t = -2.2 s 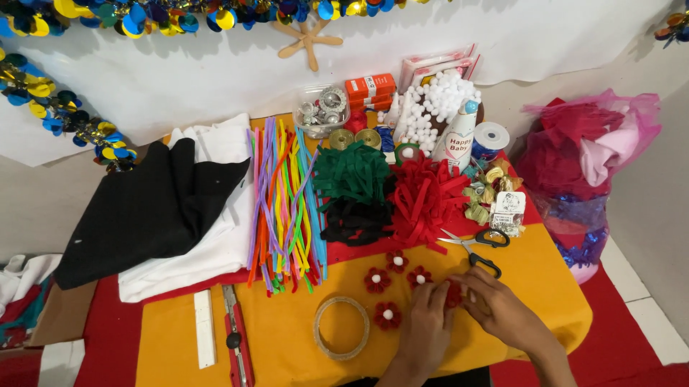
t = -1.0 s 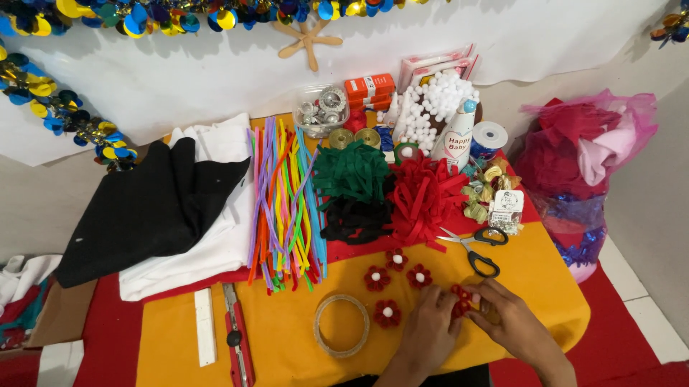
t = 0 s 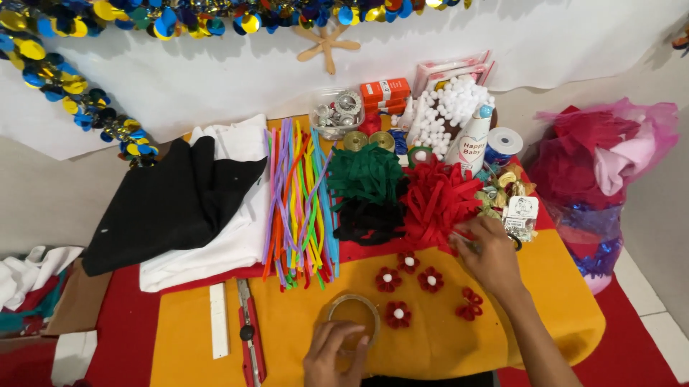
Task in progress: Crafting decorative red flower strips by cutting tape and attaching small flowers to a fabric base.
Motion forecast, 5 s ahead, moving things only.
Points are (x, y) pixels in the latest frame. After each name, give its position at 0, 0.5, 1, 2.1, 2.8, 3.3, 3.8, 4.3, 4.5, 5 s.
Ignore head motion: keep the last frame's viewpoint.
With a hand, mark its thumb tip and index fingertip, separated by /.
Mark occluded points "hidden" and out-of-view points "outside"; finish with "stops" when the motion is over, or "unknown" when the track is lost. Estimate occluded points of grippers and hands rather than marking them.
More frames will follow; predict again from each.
red felt strip: hidden hidden (469, 222) (463, 219) (467, 244) (461, 265) (416, 285) (415, 274) (410, 289) (395, 301)
left hand: (364, 334)/(363, 330) (355, 334)/(355, 325) (342, 321)/(340, 307) (359, 290)/(356, 279) (418, 246)/(420, 244) (450, 258)/(451, 259) (403, 283)/(397, 293) (386, 285)/(390, 281) (411, 308)/(397, 277) (408, 313)/(393, 292)
right hand: (453, 238)/(458, 228) (468, 215)/(463, 214) (464, 224)/(466, 221) (476, 218)/(470, 220) (489, 246)/(484, 247) (478, 265)/(474, 263) (434, 278)/(435, 285) (436, 282)/(436, 280) (425, 299)/(423, 294) (409, 304)/(410, 304)

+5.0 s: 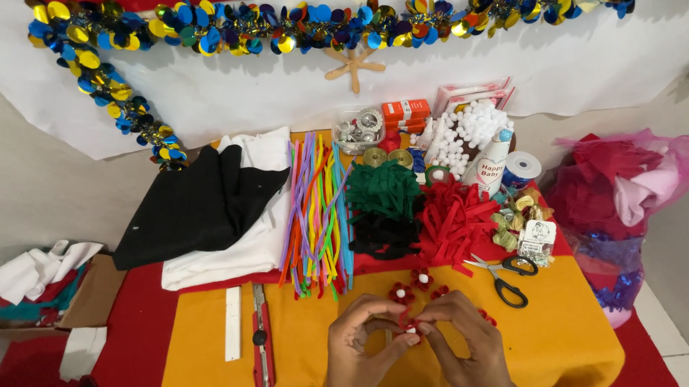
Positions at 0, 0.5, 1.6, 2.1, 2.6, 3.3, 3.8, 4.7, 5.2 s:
red felt strip: (407, 319) (406, 324) (407, 320) (411, 324) (413, 305) (448, 283) stops
roll of yellowish tape: (362, 337) (362, 337) (362, 337) (362, 337) (362, 337) (360, 342) (371, 352) (393, 353) (401, 357)
black-handled scissors: (496, 270) (496, 270) (496, 270) (496, 270) (496, 270) (497, 272) (503, 284) (448, 340) (442, 344)
left hand: (419, 332)/(405, 310) (415, 329)/(406, 319) (408, 324)/(405, 307) (412, 327)/(410, 314) (403, 323)/(410, 292) (381, 369)/(360, 308) (378, 370)/(365, 308) (374, 383)/(387, 309) (381, 383)/(397, 315)
right hand: (420, 323)/(422, 323) (415, 325)/(420, 322) (417, 329)/(419, 317) (420, 328)/(422, 319) (423, 314)/(425, 312) (496, 288)/(482, 275) (507, 305)/(518, 282) (483, 358)/(475, 342) (467, 373)/(475, 348)

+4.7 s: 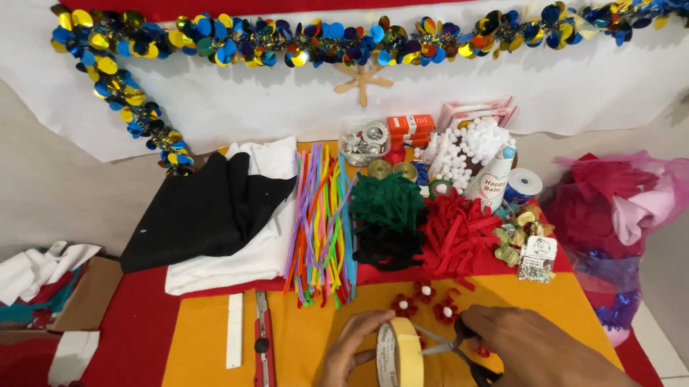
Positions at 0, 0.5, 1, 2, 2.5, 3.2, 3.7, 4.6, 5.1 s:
red felt strip: (452, 292) (452, 292) (452, 292) (452, 292) (452, 292) (454, 290) (442, 303) (434, 309) (434, 324)
roll of yellowish tape: (399, 356) (407, 360) (409, 364) (354, 326) stops
black-handled scissors: (452, 346) (448, 349) (452, 351) (453, 356) (512, 296) stops
small piece of tape: hidden hidden hidden (428, 359) (380, 315) (378, 319) (415, 274) (411, 279) (419, 283)
left hand: (383, 384)/(393, 314) (390, 383)/(403, 320) (392, 386)/(406, 325) (417, 352)/(414, 356) (369, 318)/(379, 317) (367, 329)/(376, 318) (421, 307)/(414, 273) (421, 308)/(411, 279) (433, 332)/(417, 284)
right hand: (485, 366)/(478, 349) (470, 379)/(478, 355) (469, 380)/(484, 359) (454, 369)/(472, 343) (520, 323)/(528, 292) (461, 293)/(461, 288) (443, 310)/(444, 313) (430, 318)/(433, 317) (445, 297)/(439, 293)

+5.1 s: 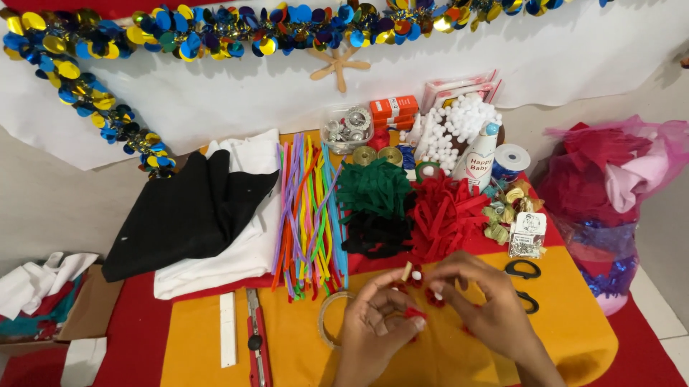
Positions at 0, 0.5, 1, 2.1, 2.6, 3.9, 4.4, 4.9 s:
red felt strip: (415, 315) (420, 325) (414, 309) (418, 317) (421, 327) (423, 338) (431, 326) (417, 333)
small piece of tape: (407, 271) (420, 287) (440, 317) (427, 317) hidden hidden hidden hidden
left hand: (423, 319)/(405, 272) (431, 332)/(419, 288) (420, 315)/(402, 304) (426, 323)/(407, 314) (431, 330)/(414, 323) (439, 347)/(432, 314) (417, 342)/(415, 304) (418, 332)/(416, 319)
right hand: (432, 284)/(425, 281) (426, 275)/(426, 279) (447, 314)/(451, 314) (429, 316)/(440, 314) (438, 322)/(439, 320) (439, 346)/(443, 337) (435, 337)/(444, 327) (416, 347)/(429, 338)

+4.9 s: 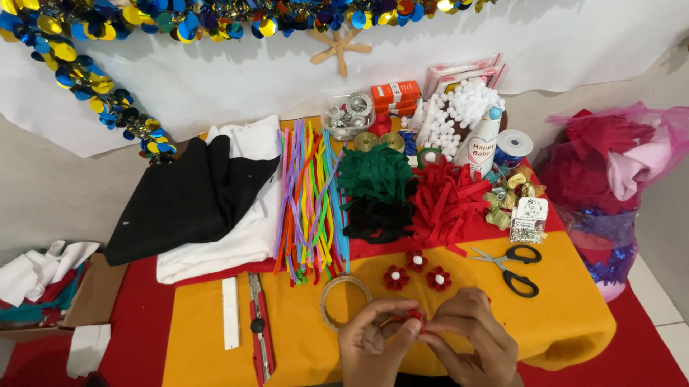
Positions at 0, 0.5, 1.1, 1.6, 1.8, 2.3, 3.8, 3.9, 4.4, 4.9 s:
red felt strip: (417, 317) (419, 325) (431, 322) (453, 298) (465, 298) (469, 299) stops
left hand: (417, 318)/(415, 306) (421, 326)/(407, 297) (429, 319)/(421, 292) (455, 296)/(458, 295) (466, 294)/(466, 292) (468, 298)/(464, 293) (467, 322)/(461, 298) stops
right hand: (415, 333)/(429, 324) (420, 342)/(413, 312) (437, 337)/(425, 302) (502, 298)/(497, 280) (506, 303)/(499, 287) (497, 309)/(487, 288) (478, 328)/(474, 293) (479, 328)/(473, 292) (480, 324)/(474, 291) (481, 325)/(478, 297)

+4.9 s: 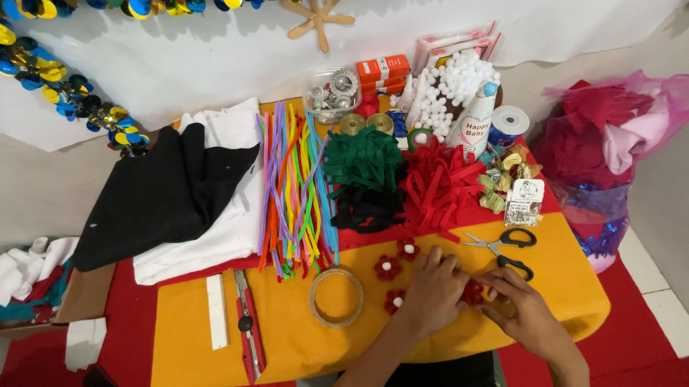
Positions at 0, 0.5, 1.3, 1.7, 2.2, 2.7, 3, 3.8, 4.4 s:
small white pom-pom: hidden hidden hidden hidden hidden hidden hidden (431, 96) (463, 158)
left hand: (464, 303)/(460, 283) (467, 304)/(460, 281) (450, 288)/(458, 279) (452, 291)/(458, 280) (426, 282)/(434, 261) (319, 312)/(317, 298) (311, 313)/(302, 296) (314, 309)/(306, 297) (317, 307)/(306, 293)
right hand: (476, 308)/(472, 280) (477, 300)/(472, 282) (480, 304)/(471, 279) (479, 306)/(472, 280) (461, 311)/(465, 272) (483, 243)/(484, 224) (454, 137)/(447, 129) (431, 130)/(429, 115) (459, 161)/(458, 155)

